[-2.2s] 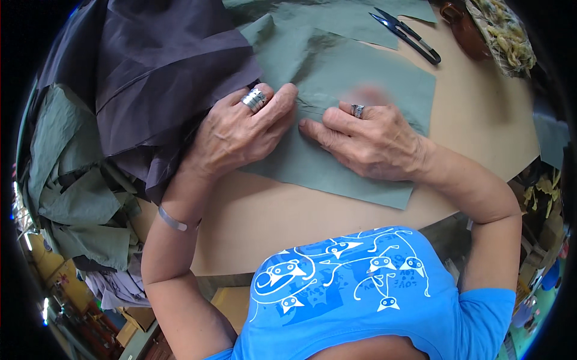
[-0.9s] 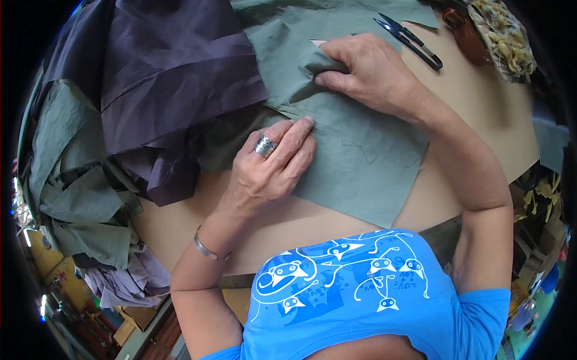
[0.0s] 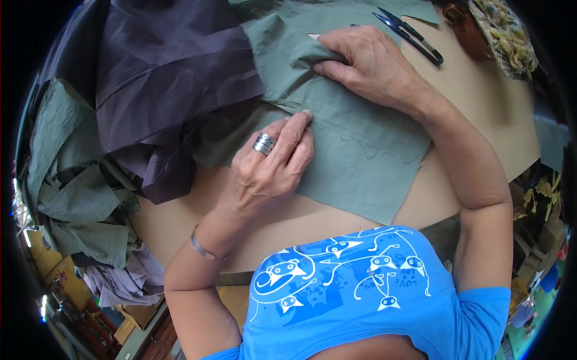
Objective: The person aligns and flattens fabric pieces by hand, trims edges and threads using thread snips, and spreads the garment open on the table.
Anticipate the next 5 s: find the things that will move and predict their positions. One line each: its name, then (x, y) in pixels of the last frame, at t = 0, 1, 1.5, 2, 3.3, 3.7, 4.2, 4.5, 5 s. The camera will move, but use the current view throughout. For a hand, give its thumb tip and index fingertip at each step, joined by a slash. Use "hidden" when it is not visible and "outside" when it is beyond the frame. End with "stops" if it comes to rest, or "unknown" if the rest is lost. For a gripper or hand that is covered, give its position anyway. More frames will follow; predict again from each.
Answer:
green fabric garment: (343, 124) (344, 123) (336, 121) (338, 124) (303, 128) (326, 116) (331, 117) stops
dark purple fabric: (170, 76) (170, 76) (170, 76) (170, 76) (160, 99) (171, 94) stops
left hand: (293, 144)/(305, 130) (295, 156)/(311, 145) (278, 140)/(291, 133) (286, 147)/(303, 132) (245, 90)/(234, 84) (276, 145)/(291, 124) (286, 97)/(282, 92) (281, 101)/(285, 99) (279, 124)/(281, 110)
right hand: (320, 66)/(320, 44) (319, 67)/(324, 50) (295, 61)/(313, 47) (290, 60)/(308, 45) (321, 119)/(305, 105) (322, 54)/(305, 6) (313, 64)/(279, 20) (309, 66)/(267, 29) (311, 65)/(271, 18)

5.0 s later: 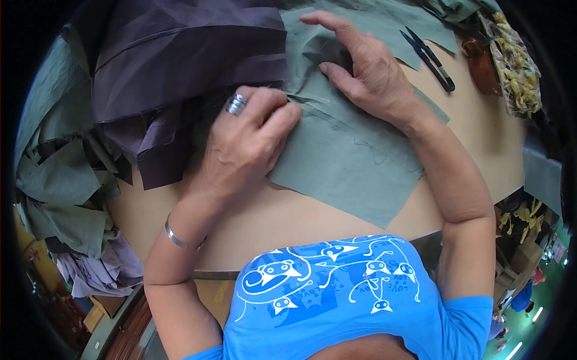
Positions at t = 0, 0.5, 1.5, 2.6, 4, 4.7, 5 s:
green fabric garment: (343, 128) (340, 128) (342, 129) (341, 128) (342, 127) (320, 127) (317, 127)
left hand: (286, 122)/(294, 109) (283, 134)/(305, 108) (293, 107)/(310, 89) (282, 134)/(299, 107) (279, 138)/(310, 110) (273, 82)/(263, 78) (267, 64)/(259, 54)
right hand: (330, 69)/(304, 12) (325, 80)/(289, 8) (324, 76)/(279, 36) (323, 72)/(273, 32) (330, 73)/(274, 39) (335, 120)/(317, 98) (325, 118)/(312, 98)

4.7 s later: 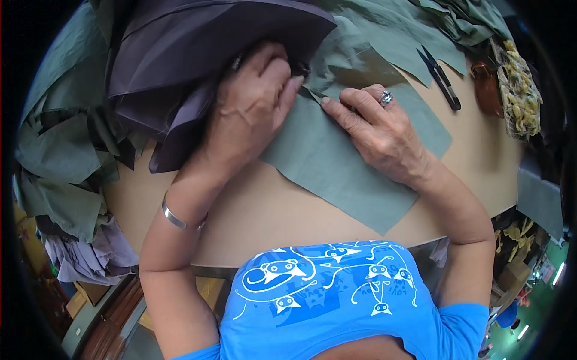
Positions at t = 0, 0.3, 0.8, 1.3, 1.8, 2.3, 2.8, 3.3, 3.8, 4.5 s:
green fabric garment: (334, 130) (330, 130) (330, 130) (329, 131) (349, 126) (349, 126) (351, 128) (352, 125) (356, 123) (341, 128)
dark purple fabric: (194, 56) (192, 54) (195, 53) (190, 51) (203, 57) (203, 57) (203, 57) (203, 57) (197, 64) (198, 78)
black thread snips: (442, 80) (442, 80) (442, 80) (442, 80) (442, 80) (442, 80) (442, 80) (442, 80) (442, 71) (333, 92)
left hand: (293, 82)/(285, 77) (289, 64)/(284, 53) (289, 62)/(278, 55) (282, 63)/(277, 56) (287, 139)/(312, 115) (289, 140)/(313, 119) (297, 132)/(312, 123) (298, 131)/(317, 124) (305, 103)/(286, 73) (316, 98)/(293, 64)
right hand: (347, 125)/(333, 103) (338, 123)/(328, 102) (339, 120)/(324, 100) (340, 121)/(331, 104) (342, 73)/(325, 4) (339, 66)/(314, 6) (338, 67)/(311, 10) (351, 53)/outside (439, 80)/(441, 71) (355, 102)/(341, 84)

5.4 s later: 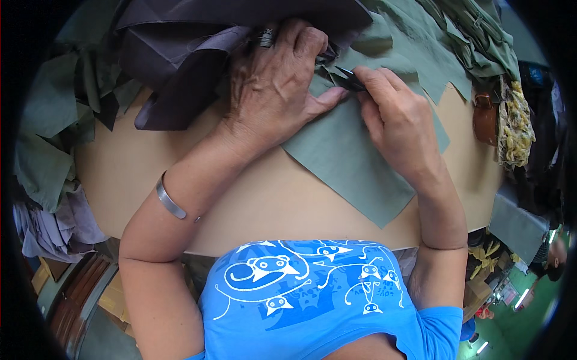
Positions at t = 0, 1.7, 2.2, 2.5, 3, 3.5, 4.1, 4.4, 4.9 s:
green fabric garment: (347, 126) (368, 122) (350, 129) stops
dark purple fabric: (215, 40) (223, 27) (216, 32) stops
black thread snips: (352, 81) (435, 64) (445, 85) stops
left hand: (333, 91)/(320, 47) (323, 88)/(315, 68) (320, 89)/(312, 78) (320, 84)/(309, 75) (317, 74)/(313, 69) (316, 74)/(313, 71) (318, 73)/(310, 70) (312, 70)/(312, 63) (310, 70)/(311, 64)
right hand: (367, 97)/(356, 76) (434, 66)/(434, 50) (336, 77)/(340, 69) (332, 72)/(336, 67) (339, 72)/(335, 66) (332, 66)/(331, 56) (335, 66)/(330, 60) (337, 64)/(332, 56) (332, 62)/(329, 53)

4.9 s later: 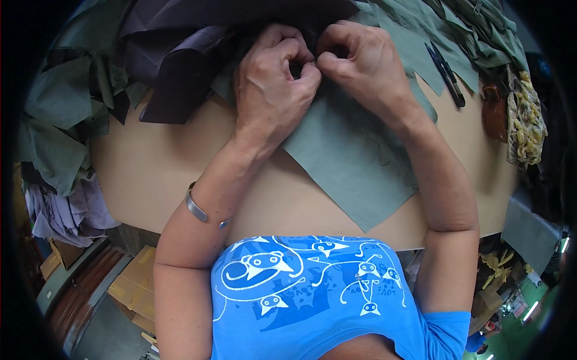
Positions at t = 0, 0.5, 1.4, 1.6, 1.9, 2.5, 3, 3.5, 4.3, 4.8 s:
right hand: (326, 57)/(324, 48) (329, 55)/(325, 55) (333, 50)/(326, 50) (333, 50)/(326, 51) (329, 53)/(329, 50) (330, 54)/(329, 48) (336, 49)/(329, 49) (331, 57)/(329, 53) (335, 59)/(330, 51) (327, 55)/(328, 50)

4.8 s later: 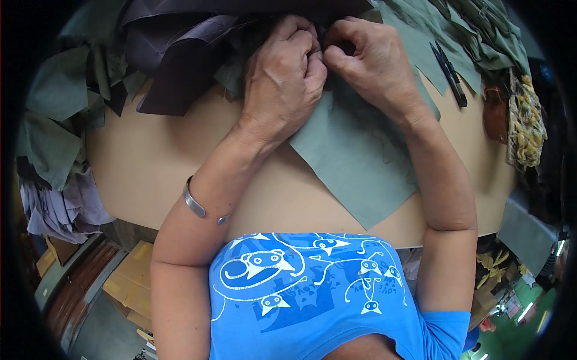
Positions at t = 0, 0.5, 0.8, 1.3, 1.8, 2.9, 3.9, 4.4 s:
green fabric garment: (350, 119) (352, 114) (344, 115) (328, 114) (321, 109) (316, 110) (316, 103) (313, 104)
dark purple fabric: (207, 31) (207, 31) (207, 31) (209, 16) (206, 17) (204, 10) (199, 9) (196, 6)
left hand: (315, 56)/(312, 52) (309, 58)/(305, 57) (299, 60)/(302, 44) (296, 58)/(313, 39) (294, 59)/(297, 28) (300, 23)/(306, 19) (308, 23)/(307, 20) (312, 23)/(310, 19)
right hand: (332, 49)/(332, 44) (358, 39)/(358, 35) (353, 65)/(349, 44) (347, 130)/(342, 105) (348, 125)/(340, 110) (333, 119)/(332, 99) (341, 109)/(329, 84) (331, 114)/(324, 86)

